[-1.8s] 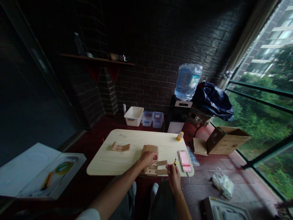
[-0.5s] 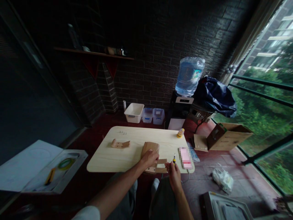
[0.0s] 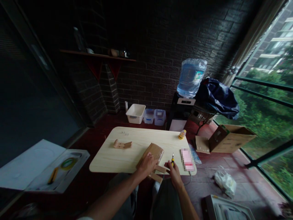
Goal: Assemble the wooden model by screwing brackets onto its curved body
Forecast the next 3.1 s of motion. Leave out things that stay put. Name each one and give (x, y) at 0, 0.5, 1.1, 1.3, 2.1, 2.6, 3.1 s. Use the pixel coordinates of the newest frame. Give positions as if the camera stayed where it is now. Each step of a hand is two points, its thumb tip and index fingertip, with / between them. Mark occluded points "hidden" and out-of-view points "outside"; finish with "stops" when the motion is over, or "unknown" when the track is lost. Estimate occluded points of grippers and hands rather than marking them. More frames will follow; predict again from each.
yellow and black screwdriver: (173, 161) (164, 150) (161, 173) (158, 176) (164, 164) stops
left hand: (157, 165)/(157, 167) (153, 166)/(155, 168) (148, 156)/(149, 156) (147, 156)/(149, 155) (145, 156)/(147, 156) (145, 158)/(147, 155) (145, 159)/(141, 158)
right hand: (169, 162)/(167, 164) (161, 153)/(163, 153) (156, 173)/(156, 176) (153, 177)/(152, 181) (161, 166)/(161, 165) stops

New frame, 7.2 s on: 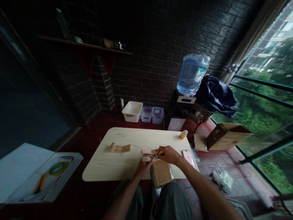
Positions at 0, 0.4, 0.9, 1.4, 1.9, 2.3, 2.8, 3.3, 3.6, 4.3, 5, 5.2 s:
yellow and black screwdriver: (160, 153) (159, 154) (157, 154) (158, 154) (157, 153) (157, 153) (157, 152) (158, 153) (157, 154) (158, 154) (168, 176) (167, 176)
right hand: (159, 156)/(159, 153) (159, 158)/(158, 156) (157, 157)/(155, 156) (158, 157)/(156, 155) (157, 156)/(156, 154) (157, 157)/(155, 154) (158, 156)/(156, 154) (159, 157)/(157, 154) (157, 158)/(156, 156) (158, 157)/(157, 155) (170, 182)/(163, 186) (169, 183)/(163, 183)

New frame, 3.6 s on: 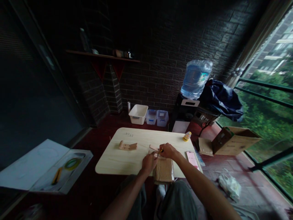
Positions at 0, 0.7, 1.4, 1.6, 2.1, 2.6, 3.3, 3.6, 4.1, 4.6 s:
curved wooden model body with attached bracket: (163, 166) (164, 166) (165, 165) (165, 165) (168, 162) (166, 159) stops
yellow and black screwdriver: (162, 150) (162, 150) (171, 169) (170, 170) (180, 161) (176, 153) (176, 163) (173, 163) (170, 163) (170, 164)
right hand: (161, 154)/(160, 152) (163, 153)/(161, 151) (173, 174)/(167, 179) (172, 176)/(167, 177) (182, 166)/(179, 170) (179, 157)/(177, 159) (176, 163)/(176, 163) (173, 165)/(172, 164) (170, 164)/(169, 163) (170, 164)/(169, 164)

